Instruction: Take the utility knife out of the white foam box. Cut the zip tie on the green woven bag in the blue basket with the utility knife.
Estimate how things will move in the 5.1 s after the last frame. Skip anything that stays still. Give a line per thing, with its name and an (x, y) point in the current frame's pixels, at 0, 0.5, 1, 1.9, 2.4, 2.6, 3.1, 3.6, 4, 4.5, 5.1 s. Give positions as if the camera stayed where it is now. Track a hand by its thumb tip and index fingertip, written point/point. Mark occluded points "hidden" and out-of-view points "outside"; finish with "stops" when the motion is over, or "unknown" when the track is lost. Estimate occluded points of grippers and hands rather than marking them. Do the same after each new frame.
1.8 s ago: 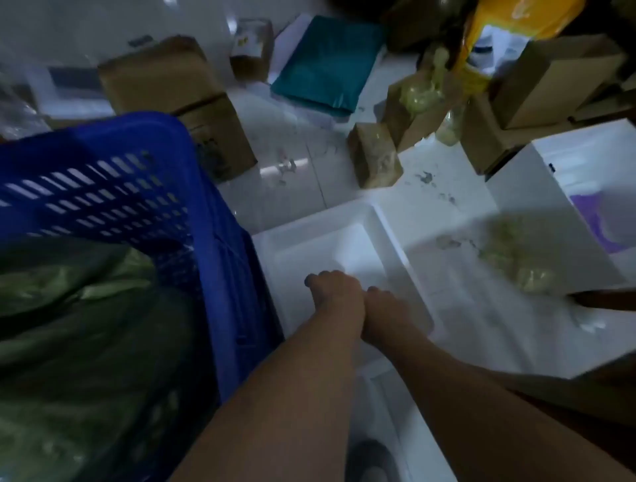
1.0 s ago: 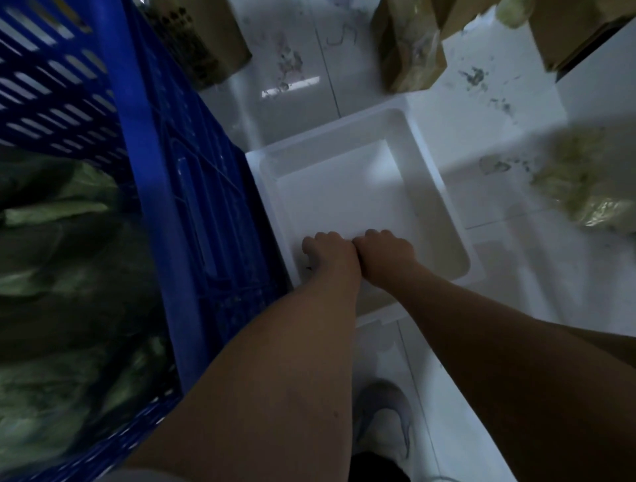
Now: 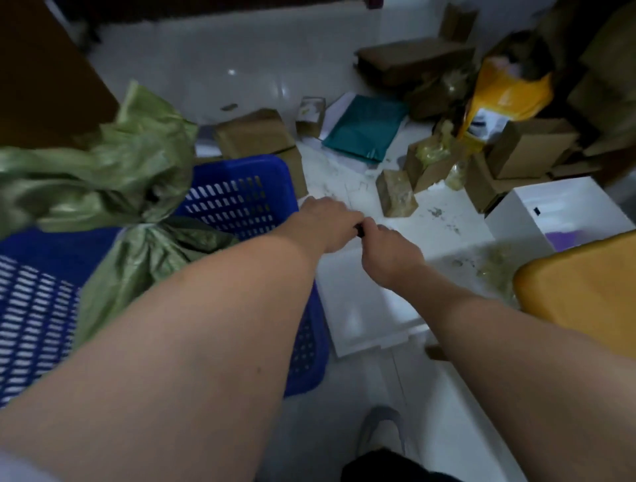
dark utility knife: (359, 230) (247, 246) (173, 260) (173, 235) (151, 239) (142, 250) (137, 254) (134, 265) (142, 265) (135, 264) (134, 264)
green woven bag: (134, 234) (134, 234) (130, 294) (171, 269) (146, 277) (140, 276) (125, 276) (111, 278) (114, 277) stops
left hand: (356, 224)/(354, 222) (244, 246)/(237, 243) (137, 245)/(109, 268) (143, 219)/(125, 203) (124, 237)/(136, 239) (121, 237)/(133, 241) (118, 236)/(136, 246) (111, 234)/(128, 250) (106, 224)/(129, 239) (108, 220)/(138, 231) (112, 224)/(143, 233)
right hand: (367, 239)/(362, 229) (250, 251)/(256, 243) (191, 268)/(185, 251) (189, 249)/(178, 256) (171, 255)/(147, 251) (149, 257)/(130, 254) (133, 239)/(122, 248) (122, 244)/(106, 259) (131, 246)/(116, 259) (128, 246)/(111, 253) (127, 245)/(110, 256)

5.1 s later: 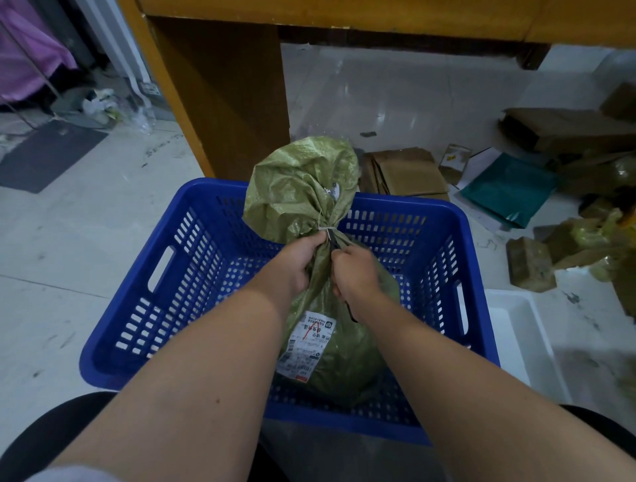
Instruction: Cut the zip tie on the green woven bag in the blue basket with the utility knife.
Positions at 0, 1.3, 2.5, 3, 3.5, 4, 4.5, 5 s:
dark utility knife: (341, 273) (342, 273) (335, 272) (336, 280) (341, 268) (359, 274) (355, 250) (395, 214)
green woven bag: (320, 278) (317, 276) (321, 277) (320, 281) (325, 279) (333, 282) (332, 277) (340, 274)
left hand: (330, 233)/(342, 246) (323, 236)/(337, 256) (327, 238)/(333, 254) (320, 232)/(333, 250) (326, 233)/(333, 246) (320, 233)/(328, 246) (323, 223)/(347, 247) (336, 222)/(355, 247)
right hand: (336, 255)/(328, 262) (328, 244)/(334, 256) (331, 247)/(328, 256) (331, 252)/(331, 261) (337, 244)/(335, 252) (359, 241)/(353, 249) (355, 237)/(346, 227) (354, 235)/(391, 203)

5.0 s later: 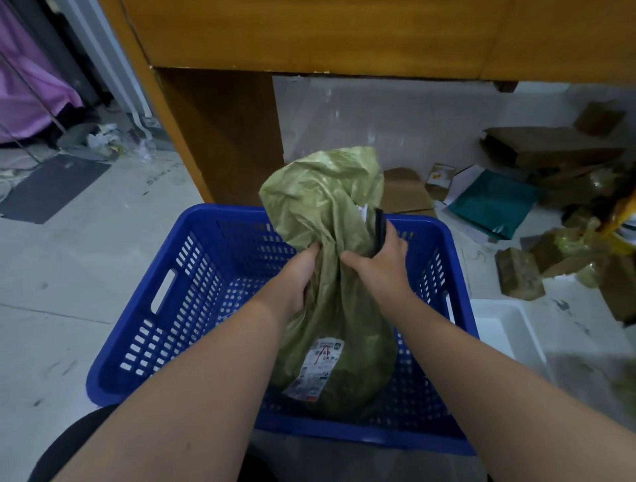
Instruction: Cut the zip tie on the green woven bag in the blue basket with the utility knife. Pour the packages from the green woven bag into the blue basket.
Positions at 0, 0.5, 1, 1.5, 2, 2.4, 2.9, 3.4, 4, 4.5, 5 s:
dark utility knife: (380, 231) (377, 233) (373, 236) (370, 239) (386, 203) (357, 209) (354, 199) (410, 213) (400, 202) (392, 206) (426, 208)
green woven bag: (333, 288) (333, 295) (329, 293) (330, 284) (315, 253) (325, 283) (313, 259) (334, 257) (339, 267) (363, 306) (348, 302)
left hand: (326, 240)/(345, 262) (278, 242)/(287, 270) (365, 302)/(364, 282) (325, 223)/(326, 229) (282, 171)/(300, 194) (321, 220)/(316, 240) (357, 262)/(355, 282) (359, 224)/(378, 236) (347, 206)/(356, 224) (387, 259)/(377, 257) (320, 212)/(326, 223)
right hand: (344, 251)/(377, 220) (357, 256)/(365, 243) (340, 257)/(340, 239) (341, 267)/(350, 249) (379, 219)/(384, 231) (363, 228)/(366, 236) (353, 220)/(366, 228) (375, 240)/(397, 232) (402, 213)/(405, 222) (388, 232)/(401, 243) (387, 224)/(416, 235)

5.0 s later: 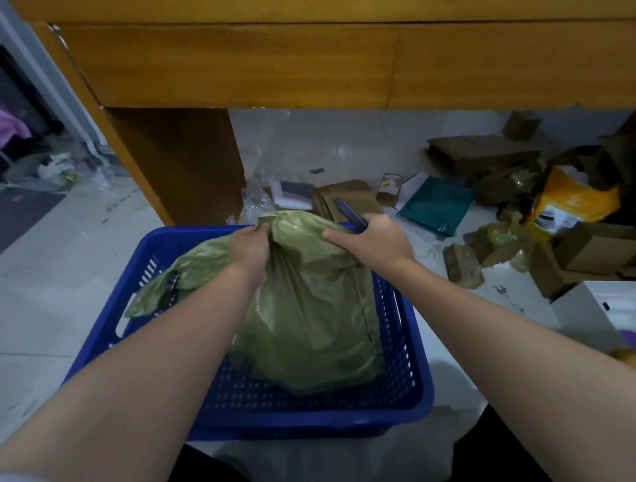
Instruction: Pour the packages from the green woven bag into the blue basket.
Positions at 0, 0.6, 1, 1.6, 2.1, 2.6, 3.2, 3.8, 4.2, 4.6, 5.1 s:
dark utility knife: (353, 217) (302, 142) (315, 160) (326, 199) (310, 95) (301, 124) (303, 12) (337, 90) (357, 137) (362, 183) (375, 197)
green woven bag: (298, 303) (292, 285) (301, 289) (285, 256) (270, 266) (282, 274) (285, 243) (285, 226) (289, 175) (324, 209) (329, 205)
left hand: (270, 226)/(277, 235) (299, 239)/(302, 178) (281, 176)/(290, 181) (245, 163)/(263, 173) (201, 123)/(203, 128) (220, 103)/(225, 103) (264, 93)/(273, 90) (313, 199)/(273, 156) (229, 53)/(243, 28) (334, 233)/(286, 178) (308, 199)/(308, 181)
right hand: (321, 233)/(349, 240) (293, 161)/(304, 171) (273, 194)/(311, 168) (317, 209)/(328, 200) (298, 124)/(294, 125) (266, 170)/(293, 159) (288, 69)/(302, 70) (308, 82)/(303, 85) (290, 74)/(309, 80) (343, 121)/(350, 128) (373, 140)/(382, 156)

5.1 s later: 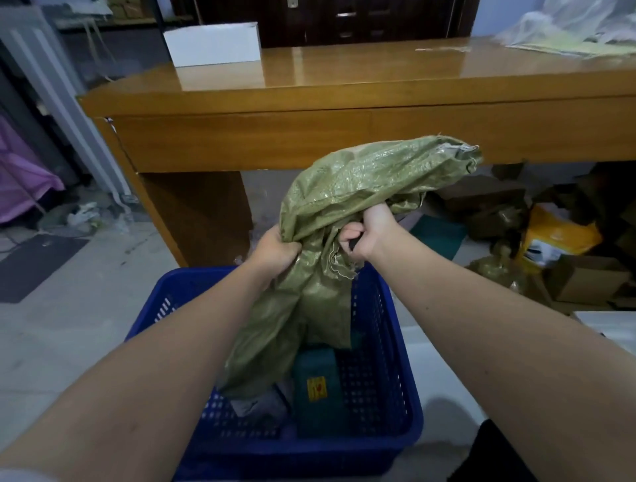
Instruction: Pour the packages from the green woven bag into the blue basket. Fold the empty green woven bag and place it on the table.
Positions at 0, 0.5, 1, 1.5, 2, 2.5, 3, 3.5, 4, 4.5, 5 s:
dark utility knife: (355, 241) (348, 244) (326, 253) (315, 261) (308, 236) (300, 210) (326, 205) (338, 219) (341, 252) (310, 237) (325, 238)
green woven bag: (318, 248) (316, 227) (300, 238) (284, 239) (273, 230) (291, 232) (291, 242) (295, 275) (299, 318) (302, 312) (283, 255)
left hand: (301, 244)/(302, 229) (266, 224)/(272, 227) (256, 230)/(264, 228) (232, 232)/(247, 218) (219, 231)/(225, 223) (263, 259)/(279, 248) (210, 221)/(218, 214) (231, 275)/(221, 252) (218, 276)/(217, 265) (250, 244)/(240, 242) (255, 248)/(286, 271)
right hand: (351, 196)/(357, 209) (350, 205)/(357, 221) (328, 216)/(333, 230) (316, 229)/(319, 241) (333, 221)/(367, 235) (251, 216)/(285, 213) (290, 212)/(301, 215) (314, 243)/(328, 207) (360, 257)/(361, 248) (303, 251)/(319, 256) (307, 239)/(308, 253)

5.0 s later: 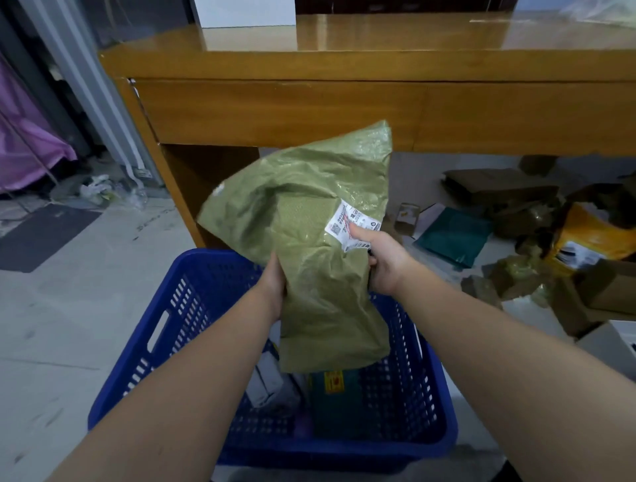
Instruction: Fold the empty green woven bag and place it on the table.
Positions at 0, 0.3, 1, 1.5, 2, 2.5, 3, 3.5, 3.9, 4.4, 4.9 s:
dark utility knife: (363, 227) (373, 228) (380, 209) (335, 223) (361, 219) (360, 253) (376, 238) (400, 215) (392, 217) (391, 180) (466, 3)
green woven bag: (318, 244) (317, 269) (306, 257) (292, 265) (313, 259) (337, 236) (320, 232) (349, 216) (346, 224) (346, 193) (389, 37)
left hand: (287, 234)/(320, 261) (289, 242)/(311, 256) (326, 267)/(302, 255) (307, 242)/(310, 227) (288, 210)/(274, 202) (325, 256)/(320, 240) (296, 233)/(300, 218) (317, 221)/(289, 222) (339, 260)/(312, 220) (338, 211)/(314, 183) (377, 31)/(354, 26)
right hand: (345, 227)/(348, 243) (336, 235)/(351, 233) (370, 232)/(382, 216) (314, 222)/(316, 235) (328, 245)/(334, 236) (329, 229)/(329, 241) (340, 212)/(355, 213) (350, 225)/(375, 215) (344, 211)/(364, 230) (333, 182)/(353, 199) outside/(431, 32)

